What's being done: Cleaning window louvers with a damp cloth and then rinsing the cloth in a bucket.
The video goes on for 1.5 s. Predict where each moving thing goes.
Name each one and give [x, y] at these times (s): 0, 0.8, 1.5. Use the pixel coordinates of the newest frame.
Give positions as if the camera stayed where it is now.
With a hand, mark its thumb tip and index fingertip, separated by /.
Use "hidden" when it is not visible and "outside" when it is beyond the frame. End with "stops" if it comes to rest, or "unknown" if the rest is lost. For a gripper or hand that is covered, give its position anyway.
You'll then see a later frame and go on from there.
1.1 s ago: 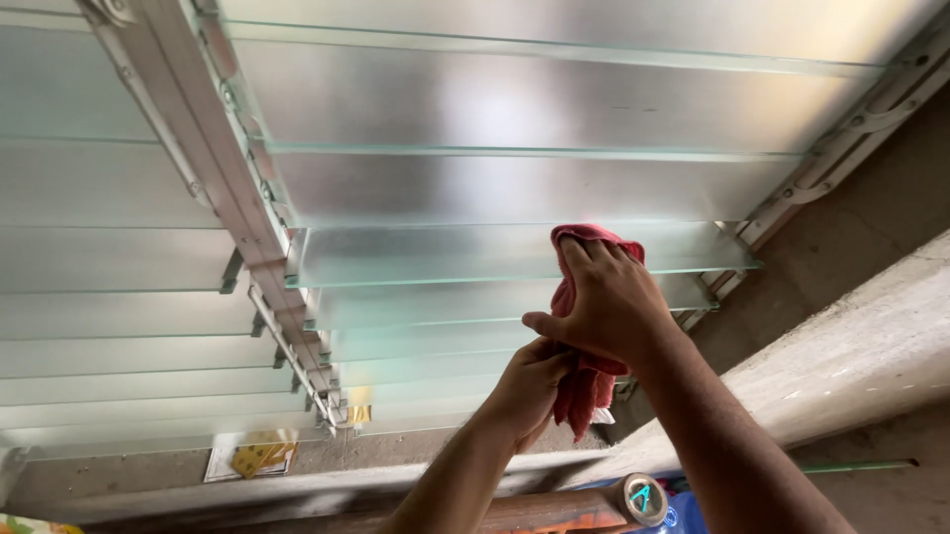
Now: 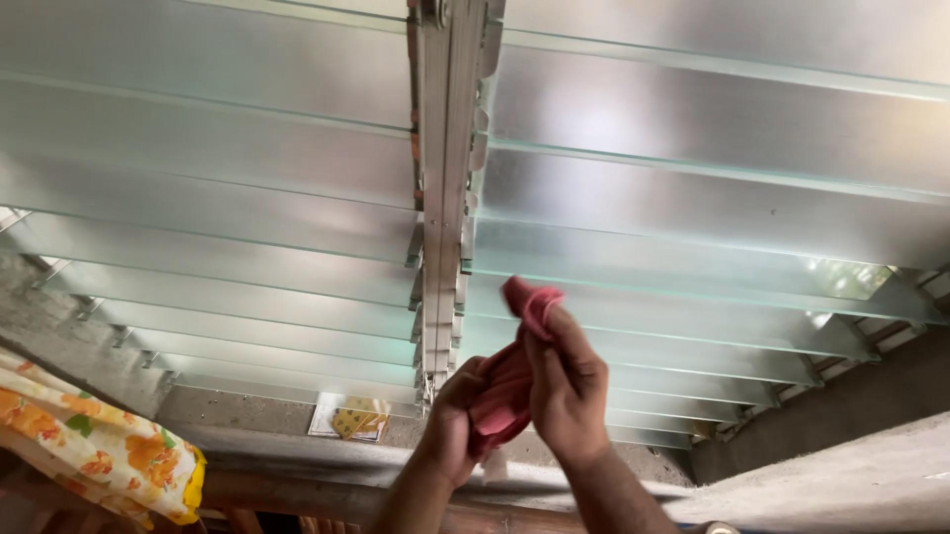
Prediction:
red cloth: [511, 371] [501, 320] [545, 355]
left hand: [481, 365]/[506, 363] [489, 334]/[507, 341] [484, 333]/[486, 329]
right hand: [528, 340]/[520, 313] [502, 298]/[483, 259] [598, 347]/[607, 303]

